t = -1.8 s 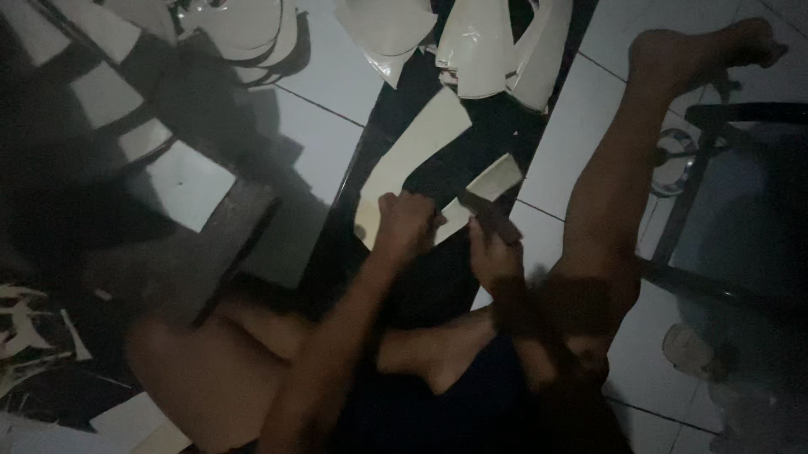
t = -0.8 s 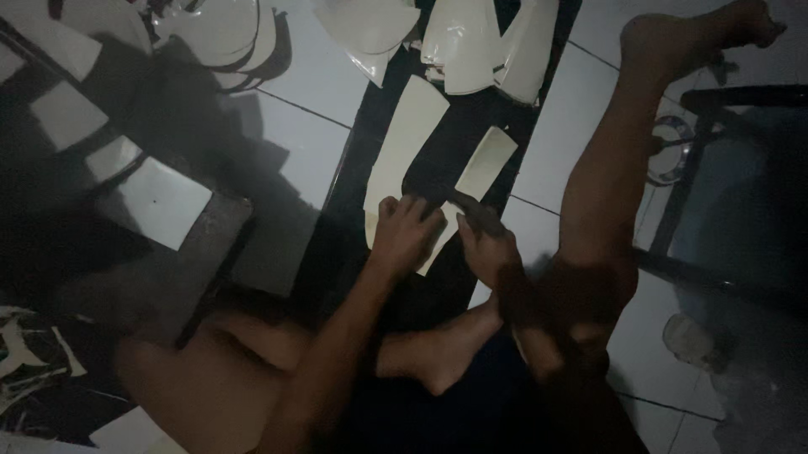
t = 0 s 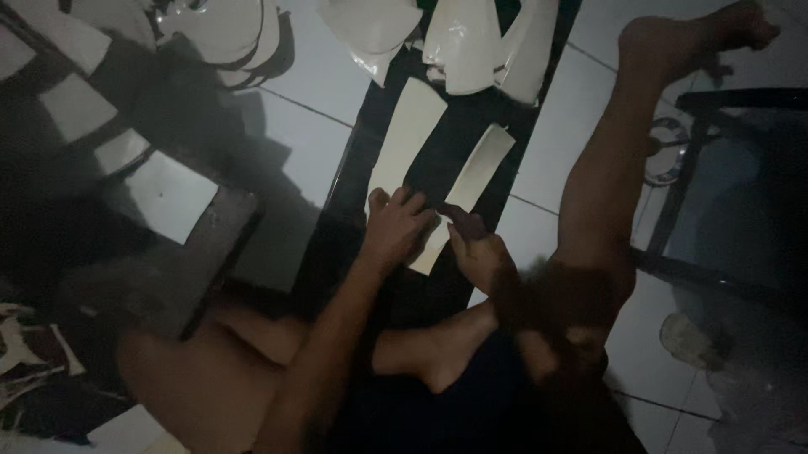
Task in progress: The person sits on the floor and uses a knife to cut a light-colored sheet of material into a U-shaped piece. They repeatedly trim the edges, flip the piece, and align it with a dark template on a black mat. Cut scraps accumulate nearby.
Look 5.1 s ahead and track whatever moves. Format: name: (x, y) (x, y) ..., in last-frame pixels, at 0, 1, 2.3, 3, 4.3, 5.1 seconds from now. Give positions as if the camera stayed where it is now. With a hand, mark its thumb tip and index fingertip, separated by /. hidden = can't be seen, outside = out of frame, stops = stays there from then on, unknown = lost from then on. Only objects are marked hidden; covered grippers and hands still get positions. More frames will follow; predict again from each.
cream U-shaped sheet: (410, 252) (417, 251) (430, 246) (435, 239) (440, 234) (475, 194)

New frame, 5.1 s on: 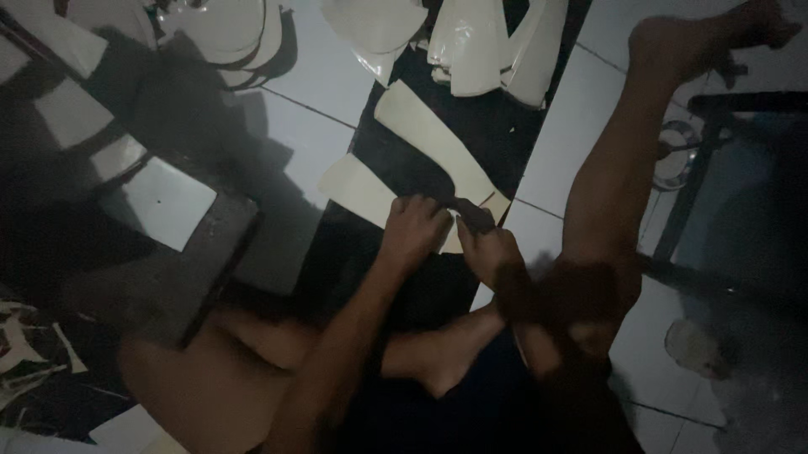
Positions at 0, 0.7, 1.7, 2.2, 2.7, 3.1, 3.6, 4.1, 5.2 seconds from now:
cream U-shaped sheet: (477, 199) (478, 201) (474, 194) (474, 194) (471, 192) (469, 193) (471, 190) (463, 192) (482, 179)
small dark hammer-like tool: (472, 214) (475, 223) (471, 226) (468, 230) (471, 223) (461, 231) (473, 223) (462, 231) (479, 217)
left hand: (440, 228)/(443, 219) (438, 231)/(438, 220) (427, 234)/(435, 222) (428, 231)/(432, 221) (422, 233)/(430, 228) (422, 228)/(422, 216) (416, 227)/(419, 221) (419, 228)/(416, 216) (432, 225)/(439, 217)
right hand: (461, 227)/(464, 208) (462, 231)/(468, 223) (458, 234)/(460, 219) (455, 235)/(458, 224) (454, 238)/(455, 227) (448, 237)/(450, 227) (453, 232)/(458, 235) (447, 240)/(449, 223) (463, 228)/(472, 241)

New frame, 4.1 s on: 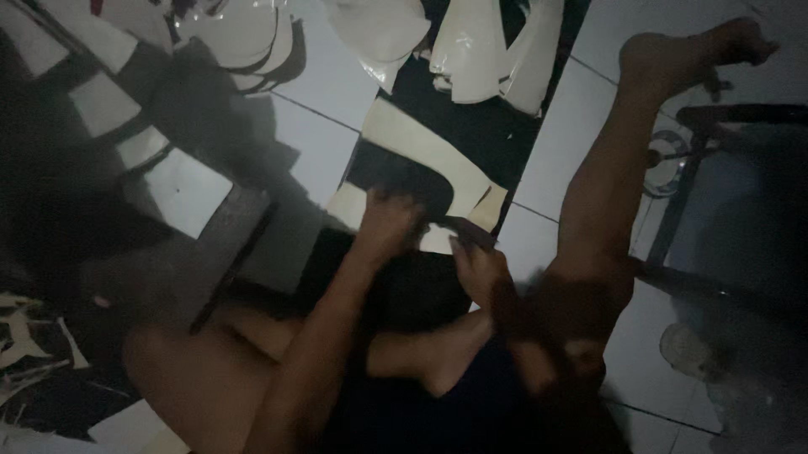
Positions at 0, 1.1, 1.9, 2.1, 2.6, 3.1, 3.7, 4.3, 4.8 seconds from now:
cream U-shaped sheet: (471, 194) (491, 181) (496, 179) (497, 180) (497, 182) (494, 186) (495, 181) stops
small dark hammer-like tool: (470, 232) (486, 219) (484, 226) (491, 230) (482, 223) (462, 235) (456, 226) (445, 226) (438, 218)
left hand: (427, 228)/(424, 216) (440, 225)/(447, 218) (434, 224)/(441, 222) (434, 226)/(438, 220) (418, 228)/(424, 226) (422, 228)/(420, 220) (404, 227)/(400, 221) (394, 224)/(387, 219) (390, 220)/(383, 214)
right hand: (454, 240)/(457, 224) (470, 229)/(478, 243) (470, 229)/(473, 220) (470, 228)/(473, 218) (463, 237)/(466, 228) (452, 240)/(453, 231) (443, 236)/(443, 222) (434, 236)/(433, 221) (420, 231)/(425, 224)

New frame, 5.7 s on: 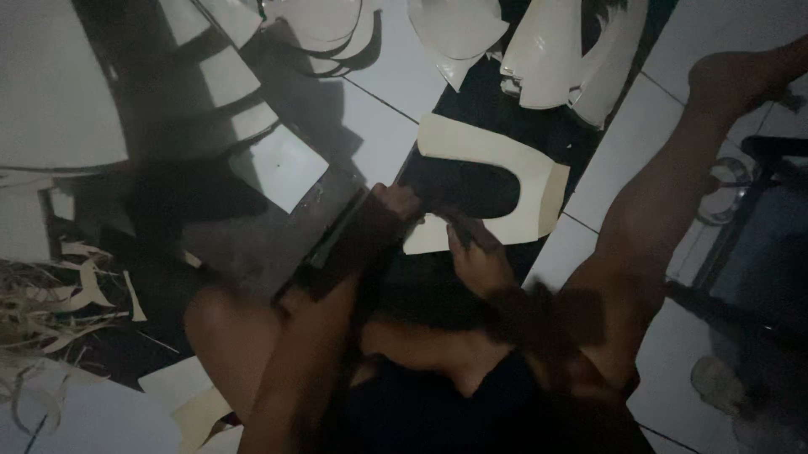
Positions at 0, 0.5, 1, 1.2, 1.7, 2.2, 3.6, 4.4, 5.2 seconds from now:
cream U-shaped sheet: (534, 193) (533, 194) (534, 195) (535, 193) (535, 192) (530, 211) (470, 260) (504, 395) (468, 230)
small dark hammer-like tool: (470, 228) (464, 225) (444, 223) (441, 225) (435, 221) (468, 308) (545, 238) (562, 251) (562, 251)
left hand: (421, 219)/(413, 216) (415, 218)/(408, 214) (411, 216)/(403, 221) (412, 214)/(407, 224) (411, 229)/(397, 226) (444, 233)/(433, 206) (478, 324)/(475, 313) (489, 425)/(488, 394) (440, 240)/(444, 228)
right hand: (448, 234)/(449, 221) (445, 231)/(450, 227) (436, 233)/(443, 229) (432, 233)/(440, 229) (426, 234)/(429, 219) (476, 309)/(479, 292) (576, 272)/(588, 258) (555, 417)/(527, 391) (476, 235)/(478, 229)

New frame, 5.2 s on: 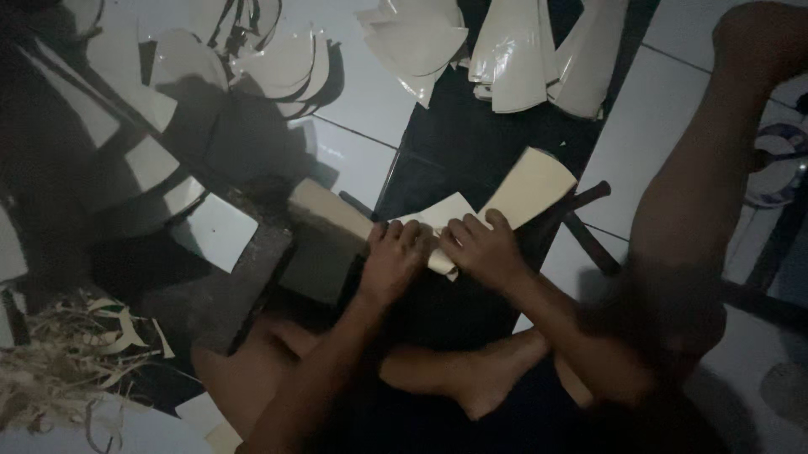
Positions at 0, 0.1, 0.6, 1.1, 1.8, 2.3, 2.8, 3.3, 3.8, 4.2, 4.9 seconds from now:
cream U-shaped sheet: (444, 233) (444, 236) (430, 228) (462, 226) (454, 217) (440, 209) (438, 208) (434, 208) (426, 207) (422, 205) (428, 209)
left hand: (422, 247)/(422, 234) (420, 253)/(420, 240) (403, 245)/(382, 230) (446, 225)/(447, 216) (439, 229)/(443, 216) (450, 222)/(436, 208) (442, 220)/(431, 207) (442, 214)/(428, 210) (422, 214)/(418, 206) (420, 213)/(406, 213) (422, 214)/(426, 197)
right hand: (451, 238)/(451, 232) (460, 244)/(454, 235) (475, 241)/(469, 230) (471, 254)/(471, 247) (487, 242)/(482, 228) (489, 224)/(494, 209) (490, 223)/(504, 205) (478, 226)/(469, 220) (460, 222)/(449, 215) (458, 222)/(452, 214) (480, 223)/(480, 190)

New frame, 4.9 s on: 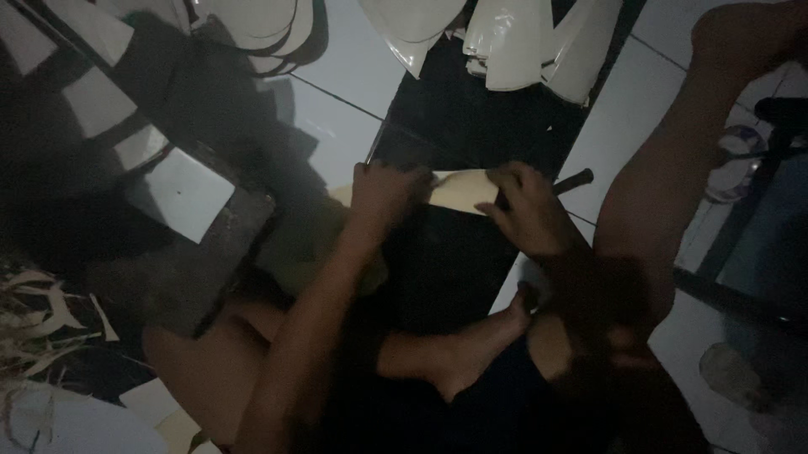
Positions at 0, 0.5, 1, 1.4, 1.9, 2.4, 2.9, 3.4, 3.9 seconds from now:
cream U-shaped sheet: (427, 189) (431, 196) (446, 241) (448, 269) (446, 182) (442, 179) (428, 177) (429, 173) (419, 171)
left hand: (419, 194)/(425, 176) (425, 208)/(430, 197) (438, 254)/(423, 262) (431, 285)/(427, 283) (406, 188)/(400, 161) (426, 202)/(377, 148) (396, 215)/(348, 189) (405, 198)/(389, 192) (389, 187)/(377, 176)
right hand: (481, 209)/(486, 174) (466, 223)/(457, 210) (507, 259)/(499, 244) (510, 291)/(509, 274) (529, 215)/(538, 202) (488, 231)/(493, 215) (476, 222)/(477, 215) (456, 201)/(456, 194) (447, 197)/(442, 187)

